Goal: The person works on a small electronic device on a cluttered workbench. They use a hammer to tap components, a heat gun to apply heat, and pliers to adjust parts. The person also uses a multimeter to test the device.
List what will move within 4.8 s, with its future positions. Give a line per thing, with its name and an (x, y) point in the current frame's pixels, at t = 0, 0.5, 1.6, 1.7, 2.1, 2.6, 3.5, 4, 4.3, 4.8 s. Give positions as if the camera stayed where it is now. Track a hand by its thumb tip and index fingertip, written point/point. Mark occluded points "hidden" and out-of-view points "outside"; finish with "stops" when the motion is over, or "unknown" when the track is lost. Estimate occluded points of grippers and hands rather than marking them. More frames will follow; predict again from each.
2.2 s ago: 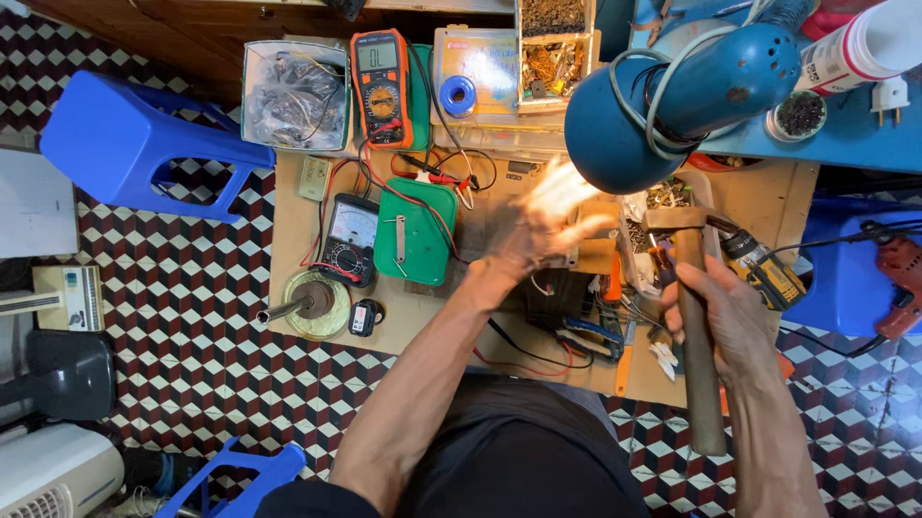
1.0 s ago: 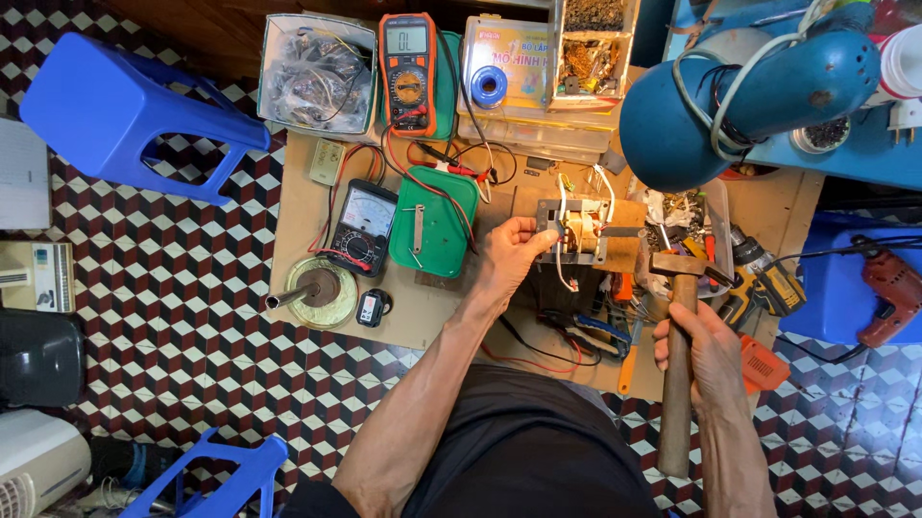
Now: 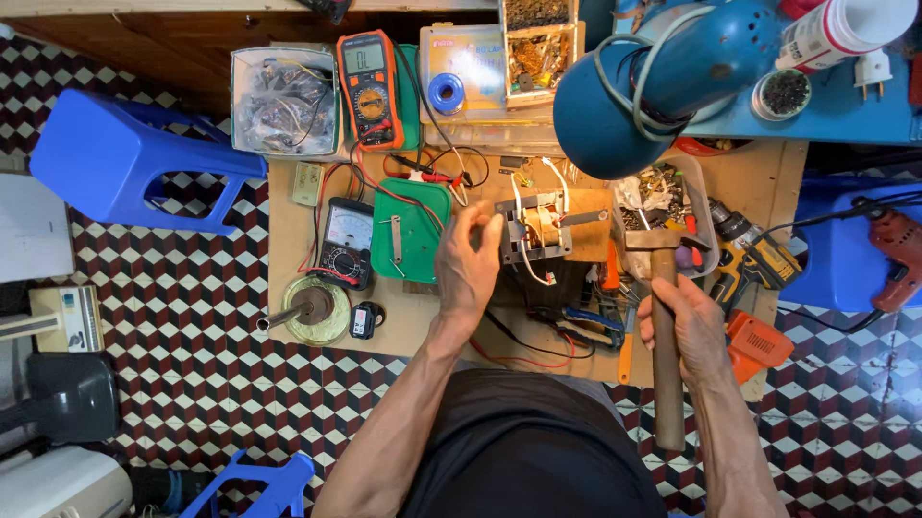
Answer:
wooden-handled hammer: (666, 324) (664, 297) (667, 288) (672, 280) (675, 284) (649, 299) (647, 300) (662, 294) (653, 295) (657, 300)
left hand: (508, 226)/(493, 210) (556, 259)/(545, 191) (588, 223)/(582, 209) stops
right hand: (661, 282)/(647, 279) (658, 248)/(645, 245) (661, 240)/(647, 238) (673, 235)/(662, 230) (676, 237)/(663, 239) (642, 251)/(629, 257) (637, 253)/(622, 257) (655, 246)/(642, 248) (636, 247)/(625, 253) (645, 252)/(633, 256)

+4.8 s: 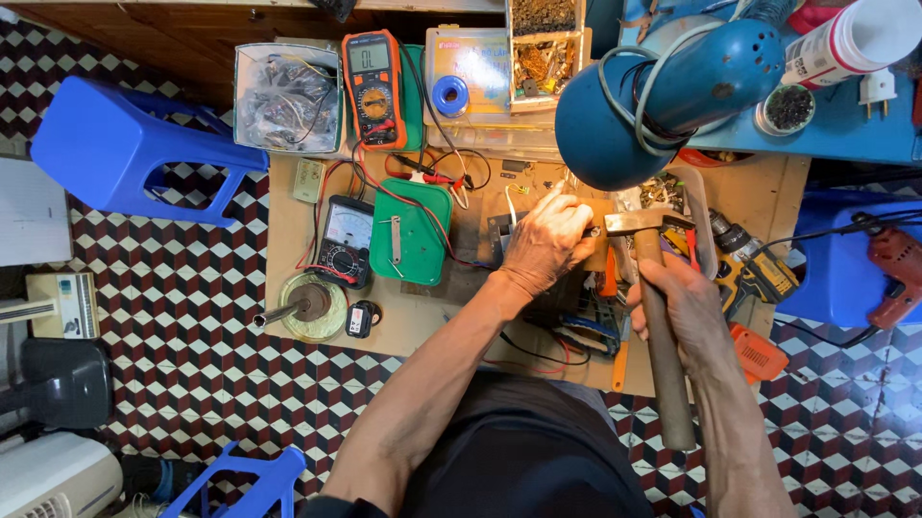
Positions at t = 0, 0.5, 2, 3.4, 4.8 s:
wooden-handled hammer: (657, 312) (665, 319) (601, 344) (598, 371) (598, 371)
small transformer with white wires: (532, 236) (523, 241) (542, 240) (532, 287) (524, 240)
left hand: (588, 237)/(582, 217) (591, 243)/(585, 206) (520, 236)/(522, 229) (502, 274)/(510, 275) (492, 237)/(502, 238)
right hand: (647, 263)/(635, 266) (660, 274)/(650, 281) (592, 355)/(619, 337) (536, 325)/(551, 250) (526, 275)/(536, 199)

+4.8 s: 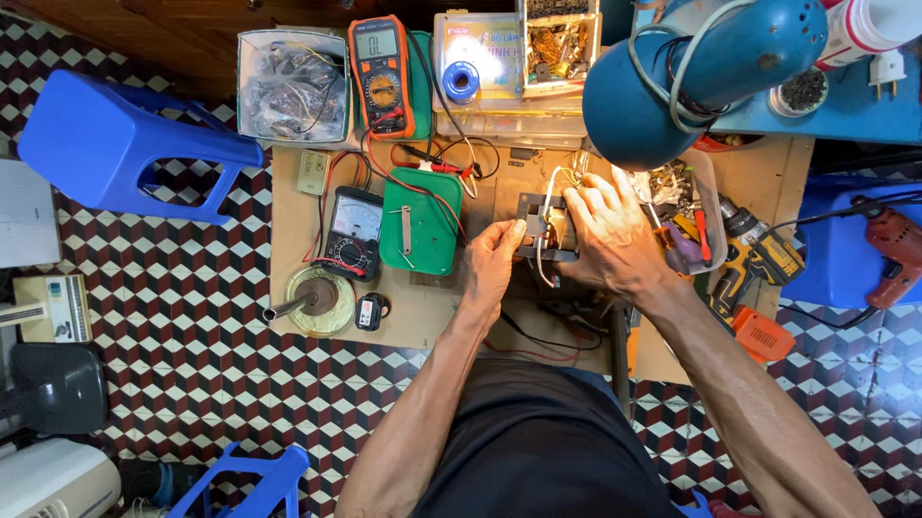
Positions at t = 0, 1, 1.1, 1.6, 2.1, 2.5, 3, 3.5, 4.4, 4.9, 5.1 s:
wooden-handled hammer: (619, 345) (619, 345) (619, 345) (619, 345) (641, 318) (721, 318) (719, 303) (715, 300) (718, 298) (723, 291) (698, 299)
small transformer with white wires: (553, 227) (561, 221) (562, 220) (576, 225) (575, 228) (588, 230) (570, 229) (571, 230) (563, 232) stops
left hand: (519, 226)/(527, 227) (523, 216)/(538, 229) (521, 215)/(538, 227) (578, 247)/(569, 195) (588, 260)/(581, 191) (617, 253)/(600, 190) (624, 224)/(622, 209) (627, 224)/(620, 216) (617, 224)/(614, 214) stops
right hand: (557, 262)/(569, 185) (620, 221)/(609, 221) (621, 222)/(610, 221) (682, 273)/(666, 278) (627, 317)/(641, 307) (723, 279)/(701, 269) (694, 244)/(678, 255) (691, 245)/(677, 259) (698, 241)/(682, 253) (711, 236)/(690, 245) (677, 244)/(660, 258)

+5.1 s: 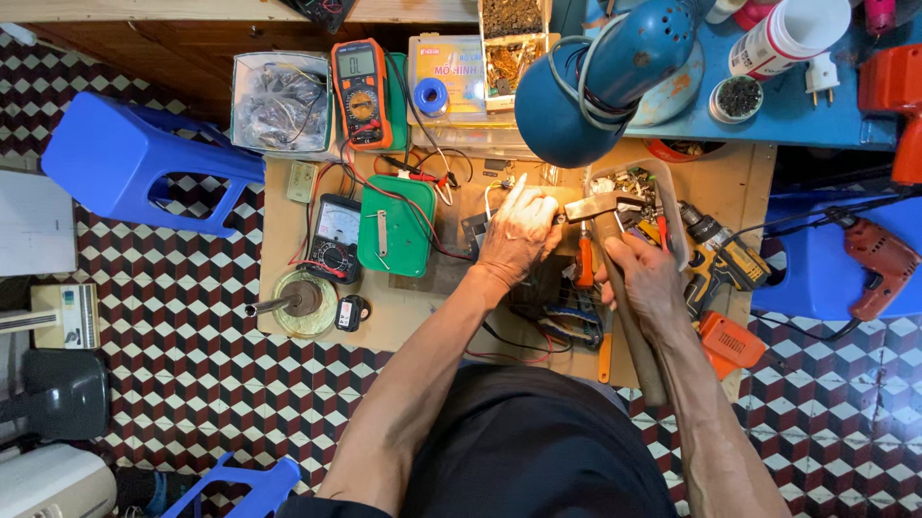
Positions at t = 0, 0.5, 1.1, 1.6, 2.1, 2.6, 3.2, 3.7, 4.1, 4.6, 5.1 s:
wooden-handled hammer: (622, 291) (620, 291) (631, 278) (628, 276) (610, 288) (612, 287) (609, 296) (637, 317) (627, 324) (613, 303) (602, 299)
left hand: (554, 224)/(551, 212) (549, 224)/(549, 212) (547, 225)/(546, 211) (548, 225)/(543, 212) (545, 224)/(546, 209) (542, 223)/(544, 212) (555, 226)/(547, 212) (518, 274)/(490, 206) (522, 263)/(508, 196) (557, 246)/(551, 208) (558, 220)/(557, 203)
right hand: (612, 242)/(601, 257) (612, 242)/(599, 257) (630, 233)/(617, 245) (628, 231)/(615, 236) (602, 243)/(590, 254) (605, 242)/(593, 252) (607, 247)/(593, 258) (637, 268)/(626, 279) (623, 275)/(613, 279) (618, 259)/(608, 264) (605, 251)/(593, 256)

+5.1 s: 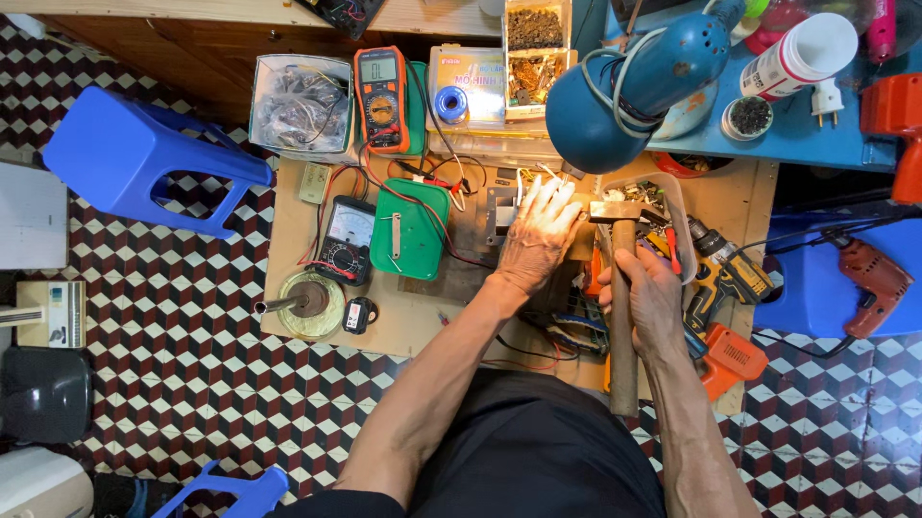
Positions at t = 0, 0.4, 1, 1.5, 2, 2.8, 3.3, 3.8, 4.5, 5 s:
wooden-handled hammer: (622, 296) (627, 296) (630, 294) (632, 288) (637, 288) (634, 312) stops
left hand: (577, 220)/(577, 204) (576, 222)/(575, 204) (573, 222)/(572, 201) (573, 216)/(570, 200) (570, 219)/(570, 200) (534, 247)/(498, 183) (565, 236)/(528, 166) (558, 227)/(534, 169) (563, 243)/(538, 174) (550, 241)/(537, 182)
right hand: (623, 251)/(610, 255) (626, 252)/(613, 256) (625, 252)/(613, 261) (633, 248)/(620, 249) (640, 250)/(632, 257) (610, 249)/(600, 256) (563, 207)/(560, 217) stops

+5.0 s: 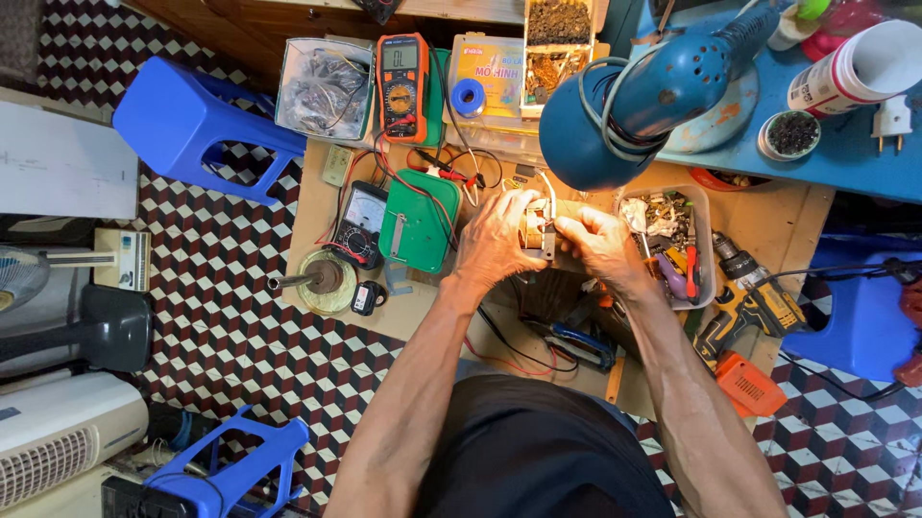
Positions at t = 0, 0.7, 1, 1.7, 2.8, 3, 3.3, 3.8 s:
left hand: (542, 258)/(534, 195) (544, 256)/(531, 191) (494, 225)/(470, 188) (504, 230)/(501, 217) (535, 269)/(507, 198) (545, 264)/(533, 187) (541, 259)/(539, 188) (539, 262)/(543, 193)

